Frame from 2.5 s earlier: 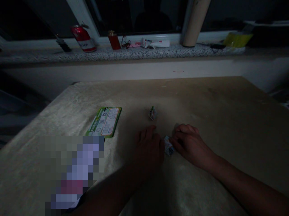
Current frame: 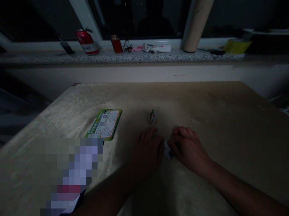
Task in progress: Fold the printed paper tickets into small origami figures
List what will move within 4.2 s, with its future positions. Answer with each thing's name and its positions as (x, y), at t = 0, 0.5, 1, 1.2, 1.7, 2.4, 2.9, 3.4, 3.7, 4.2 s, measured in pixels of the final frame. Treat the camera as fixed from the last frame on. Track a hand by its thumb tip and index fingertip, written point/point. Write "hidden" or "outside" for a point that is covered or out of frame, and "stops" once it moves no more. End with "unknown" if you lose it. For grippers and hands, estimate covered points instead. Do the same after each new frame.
left hand: (161, 144)/(162, 143) (162, 147)/(167, 141) (164, 150)/(166, 141) (163, 150)/(166, 140) (162, 151)/(166, 140) (162, 152)/(166, 140) (162, 150)/(166, 140) (165, 150)/(167, 142) stops
right hand: (171, 142)/(172, 146) (170, 142)/(172, 146) (170, 142)/(173, 147) (170, 143)/(173, 148) (172, 145)/(173, 149) (175, 146)/(176, 150) (177, 145)/(178, 148) (173, 147)/(171, 143) (173, 148)/(169, 143) (171, 148)/(169, 148)

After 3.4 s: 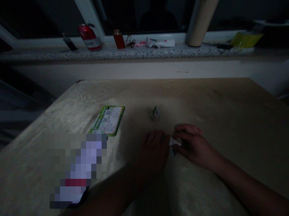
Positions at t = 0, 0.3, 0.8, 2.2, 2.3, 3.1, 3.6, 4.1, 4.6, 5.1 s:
small folded printed paper ticket: (173, 146) (173, 145) (172, 144) (176, 148) (176, 148) (175, 146) (176, 149) (177, 153) (179, 152) (180, 152)
left hand: (168, 147)/(170, 139) (169, 146)/(170, 141) (169, 145)/(168, 140) (169, 142)/(166, 147) (169, 143)/(167, 148) (170, 143)/(169, 147) (173, 145)/(167, 145) (179, 151)/(173, 157) (177, 147)/(174, 157) (176, 150)/(174, 160)
right hand: (177, 144)/(174, 140) (176, 145)/(172, 140) (174, 145)/(173, 145) (179, 142)/(188, 152) (178, 142)/(187, 150) (177, 141)/(172, 143) (177, 140)/(175, 146) (176, 144)/(174, 149) (179, 142)/(177, 147) (177, 141)/(178, 146)

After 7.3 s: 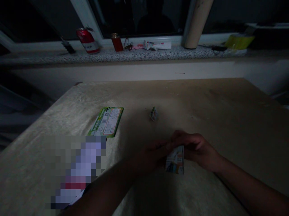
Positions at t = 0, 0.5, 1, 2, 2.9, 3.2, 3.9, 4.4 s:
small folded printed paper ticket: (175, 159) (174, 147) (171, 138) (173, 140) (173, 143) (170, 148) (173, 139) (174, 140)
left hand: (174, 145)/(175, 155) (168, 152)/(173, 143) (165, 146)/(168, 139) (168, 142)/(166, 150) (171, 143)/(166, 137) (170, 140)/(169, 144) (166, 138)/(167, 139) (169, 141)/(169, 141)
right hand: (179, 156)/(172, 147) (178, 144)/(174, 134) (181, 146)/(179, 143) (177, 141)/(181, 146) (175, 144)/(183, 151) (173, 147)/(180, 147) (174, 145)/(175, 146) (176, 144)/(177, 147)

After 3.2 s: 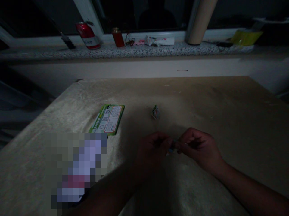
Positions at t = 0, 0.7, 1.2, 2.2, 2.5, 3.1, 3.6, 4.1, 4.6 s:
small folded printed paper ticket: (173, 147) (176, 138) (177, 139) (175, 140) (173, 142) (169, 141) stops
left hand: (172, 139)/(171, 142) (168, 136)/(169, 138) (171, 139)/(171, 140) (172, 140)/(173, 144) (170, 142)/(168, 145) (165, 141)/(161, 142) (165, 141)/(168, 136) stops
right hand: (176, 145)/(183, 146) (176, 143)/(177, 145) (179, 143)/(180, 146) (178, 140)/(178, 144) (174, 141)/(178, 147) (174, 138)/(181, 143) (174, 147)/(172, 147) (174, 147)/(172, 145) (174, 147)/(170, 142)

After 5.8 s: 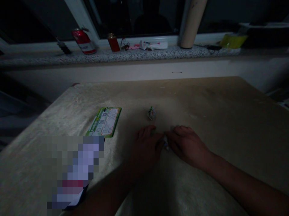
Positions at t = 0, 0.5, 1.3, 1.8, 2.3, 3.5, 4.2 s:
left hand: (162, 141)/(163, 138) (157, 141)/(164, 137) (161, 148)/(164, 137) (165, 150)/(164, 138) (166, 153)/(164, 137) (164, 155)/(164, 137) (160, 143)/(163, 140)
right hand: (170, 141)/(166, 139) (167, 140)/(165, 139) (167, 140)/(164, 136) (167, 140)/(164, 136) (168, 143)/(165, 137) (170, 153)/(165, 138) (170, 148)/(167, 142)

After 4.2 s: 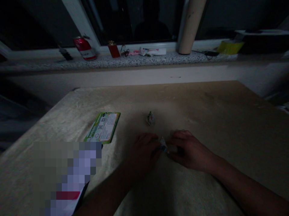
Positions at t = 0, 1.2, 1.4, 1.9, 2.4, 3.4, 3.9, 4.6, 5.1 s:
small folded printed paper ticket: (163, 145) (165, 147) (166, 147) (165, 148) (166, 151) (169, 149) (169, 151) (170, 147) (168, 154)
left hand: (159, 150)/(162, 146) (161, 151)/(162, 143) (162, 152)/(164, 144) (164, 154)/(165, 147) (166, 159)/(165, 153) (168, 160)/(170, 154) (169, 162)/(172, 157) (168, 154)/(167, 155) (168, 166)/(173, 156)
right hand: (169, 155)/(166, 148) (168, 149)/(166, 148) (168, 151)/(168, 152) (169, 154)/(166, 150) (168, 159)/(169, 154) (171, 162)/(170, 155) (173, 164)/(170, 156) (172, 157)/(173, 148) (172, 161)/(169, 150)

